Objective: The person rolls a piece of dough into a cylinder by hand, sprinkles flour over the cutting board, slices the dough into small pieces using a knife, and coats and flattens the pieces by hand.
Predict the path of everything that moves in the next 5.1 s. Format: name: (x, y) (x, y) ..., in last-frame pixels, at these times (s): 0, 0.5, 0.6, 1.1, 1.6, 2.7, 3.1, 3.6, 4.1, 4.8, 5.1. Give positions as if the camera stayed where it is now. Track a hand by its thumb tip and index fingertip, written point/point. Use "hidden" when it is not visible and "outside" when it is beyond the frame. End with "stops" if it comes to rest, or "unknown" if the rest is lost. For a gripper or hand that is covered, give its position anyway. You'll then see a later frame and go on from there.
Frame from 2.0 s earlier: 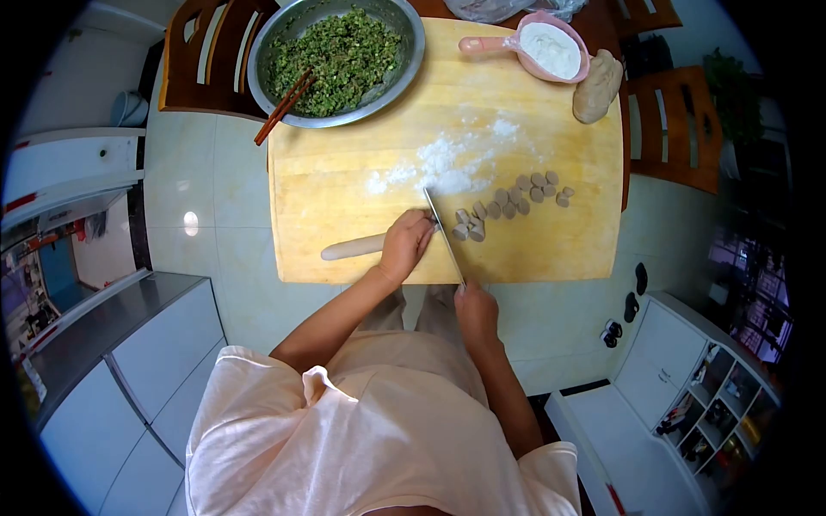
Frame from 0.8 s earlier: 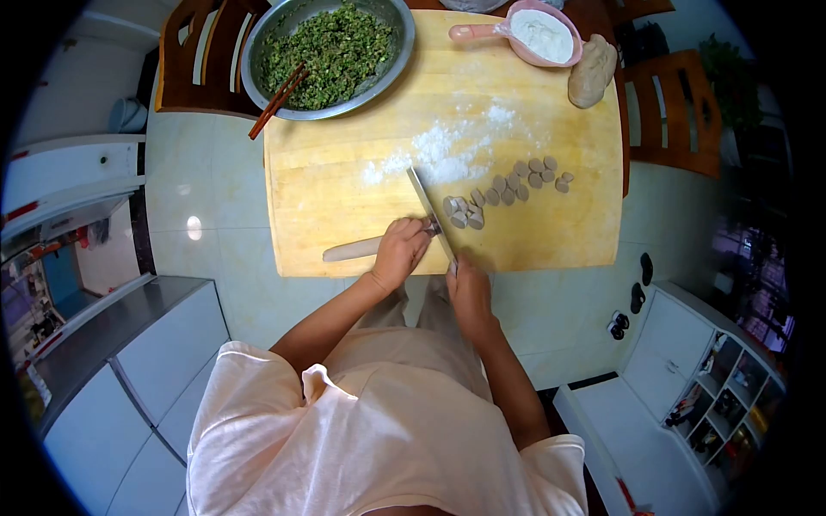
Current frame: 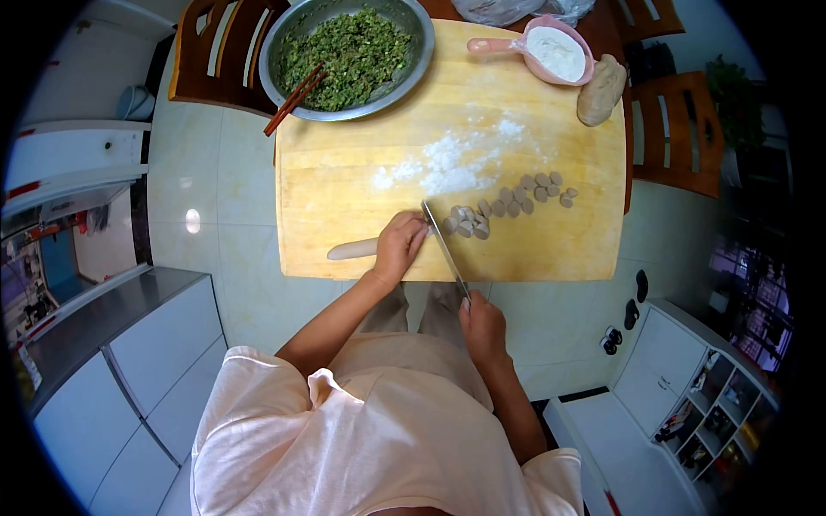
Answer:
cleaver with black handle: (445, 250) (447, 230) (445, 241) (434, 246) (526, 241) (597, 194) stops
bunch of small dough pieces: (512, 203) (512, 203) (512, 203) (512, 203) (512, 203) (526, 178) (528, 175) (522, 175) (512, 170) (504, 119) (501, 128)
left hand: (424, 231)/(423, 227) (414, 246)/(421, 238) (416, 250)/(423, 241) (421, 250)/(422, 248) (460, 232)/(476, 210) (503, 224)/(511, 196) (513, 203)/(509, 170) (473, 196)/(464, 172) (509, 180)/(503, 146) (505, 145)/(491, 107) (473, 197)/(462, 155)
right hand: (461, 303)/(467, 299) (456, 277)/(461, 273) (460, 293)/(465, 288) (448, 297)/(455, 292) (520, 285)/(520, 282) (594, 134)/(597, 122) (541, 68)/(541, 56) (582, 162)/(572, 143) (519, 185)/(520, 156) (509, 150)/(509, 119) (506, 175)/(501, 144)

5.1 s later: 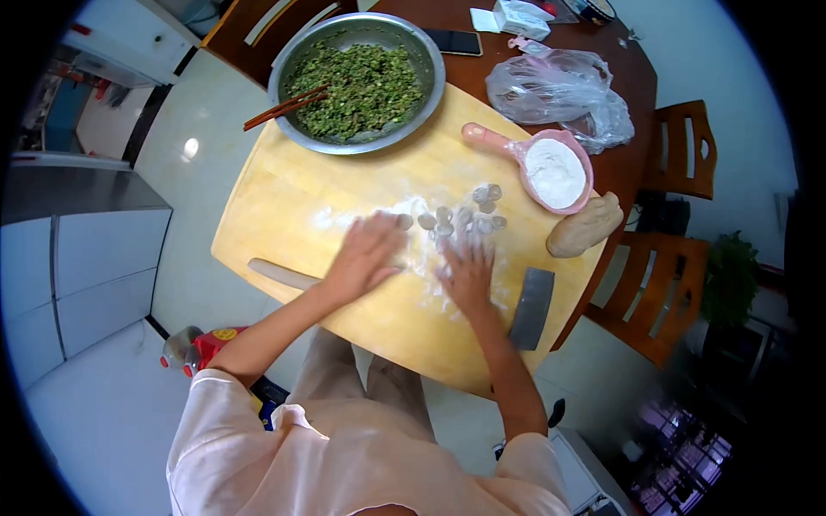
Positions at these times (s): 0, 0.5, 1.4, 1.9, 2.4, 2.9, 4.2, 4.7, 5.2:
cleaver with black handle: (529, 320) (529, 320) (529, 320) (529, 320) (525, 323) (420, 320) (400, 311) (392, 319) (384, 285)
long roll of dough: (289, 276) (298, 271) (328, 288) (344, 282) (338, 288) (344, 297) (335, 296) stops
left hand: (393, 275)/(400, 233) (358, 286)/(362, 255) (348, 308)/(345, 265) (343, 284)/(347, 249) (364, 293)/(370, 276) (377, 304)/(386, 292) (367, 287)/(369, 280) stops
right hand: (442, 268)/(451, 238) (471, 311)/(473, 299) (345, 291)/(351, 261) (374, 280)/(387, 251) (504, 354)/(529, 343) (429, 371)/(436, 362) (413, 359)/(420, 354) (407, 365)/(415, 361) (400, 328)/(408, 325)

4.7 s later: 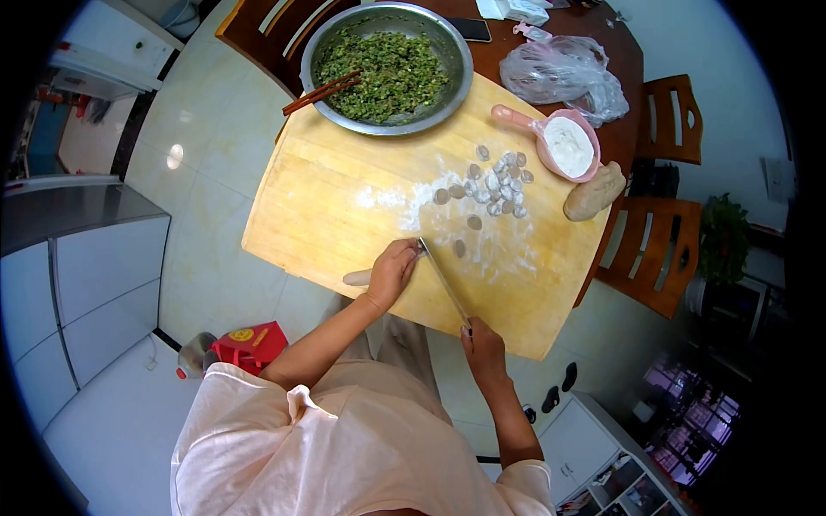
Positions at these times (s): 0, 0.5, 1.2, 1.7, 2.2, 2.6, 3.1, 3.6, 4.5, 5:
cleaver with black handle: (445, 286) (430, 257) (443, 300) (446, 275) (434, 297) (414, 265) (428, 297) (416, 279) (411, 291) (394, 262)
left hand: (415, 259)/(416, 254) (414, 260)/(416, 253) (417, 276)/(419, 271) (409, 270)/(411, 262) (406, 265)/(404, 261) (403, 264)/(402, 262) (401, 279)/(402, 274) (401, 279)/(403, 275) (387, 270)/(386, 266) (383, 271)/(386, 265)
right hand: (462, 329)/(468, 325) (448, 296)/(454, 292) (457, 343)/(463, 337) (456, 313)/(460, 313) (453, 337)/(459, 334) (437, 306)/(445, 303) (455, 333)/(460, 331) (440, 319)/(446, 319) (441, 334)/(448, 329) (423, 297)/(431, 295)

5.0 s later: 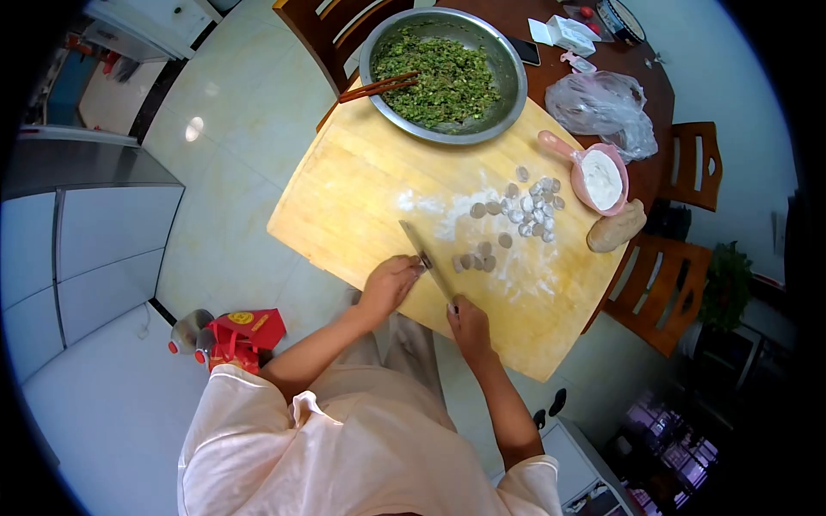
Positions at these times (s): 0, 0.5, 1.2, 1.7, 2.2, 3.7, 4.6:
cleaver with black handle: (431, 268) (446, 309) (436, 275) (428, 296) (410, 264) (445, 284) (447, 293)
long roll of dough: (410, 268) (409, 277) (405, 271) (392, 262) (393, 263) (413, 279) (403, 283)
left hand: (414, 276)/(418, 271) (416, 287)/(416, 283) (405, 281)/(407, 273) (397, 272)/(395, 268) (391, 277)/(397, 266) (419, 287)/(422, 276) (411, 287)/(408, 284)
right hand: (448, 306)/(455, 305) (463, 351)/(470, 349) (455, 314)/(459, 311) (449, 338)/(456, 337) (434, 302)/(439, 301) (482, 309)/(487, 306) (488, 321)/(494, 317)

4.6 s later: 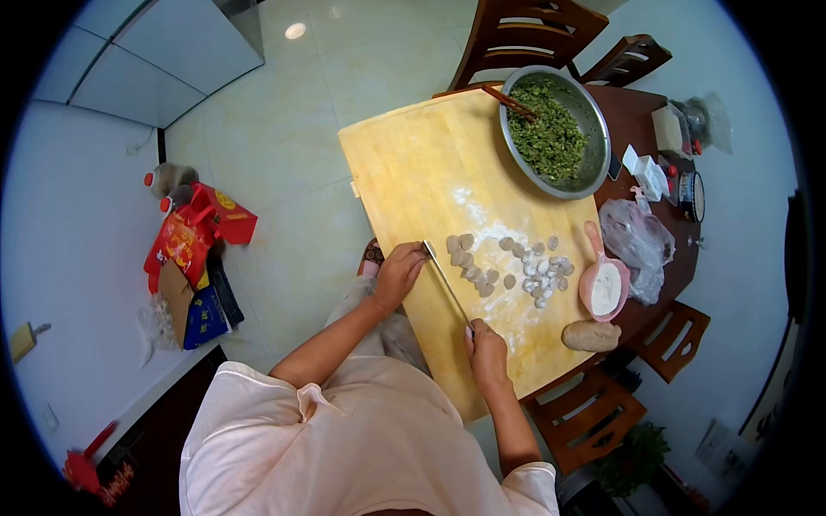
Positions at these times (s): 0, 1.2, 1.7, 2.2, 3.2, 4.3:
cleaver with black handle: (449, 286) (450, 312) (439, 281) (444, 308) (444, 300) (460, 311)
long roll of dough: (419, 253) (419, 272) (418, 271) (414, 276) (410, 271) (407, 274)
left hand: (423, 261)/(423, 257) (422, 279)/(424, 276) (419, 280)/(419, 276) (415, 283)/(417, 277) (410, 278)/(408, 273) (408, 282)/(406, 270)
right hand: (467, 330)/(472, 331) (468, 348)/(471, 347) (452, 314)/(457, 316) (460, 346)/(465, 346) (458, 336)/(463, 336) (463, 344)/(466, 344)

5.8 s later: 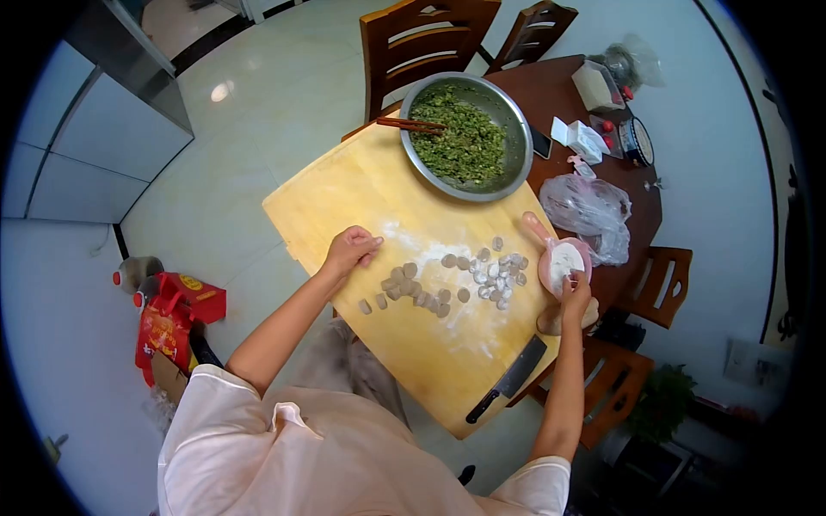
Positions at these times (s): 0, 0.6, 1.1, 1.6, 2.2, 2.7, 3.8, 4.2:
left hand: (375, 238)/(373, 242) (392, 226)/(405, 233) (420, 237)/(426, 237) (405, 271)/(401, 235) (416, 300)/(422, 273) (420, 290)/(426, 260) (428, 278)/(427, 269) (395, 237)/(390, 210)
right hand: (565, 279)/(570, 272) (533, 264)/(533, 258) (445, 238)/(441, 231) (426, 316)/(433, 293) (424, 312)/(430, 286) (435, 303)/(440, 277) (436, 278)/(442, 266) (499, 279)/(516, 261)

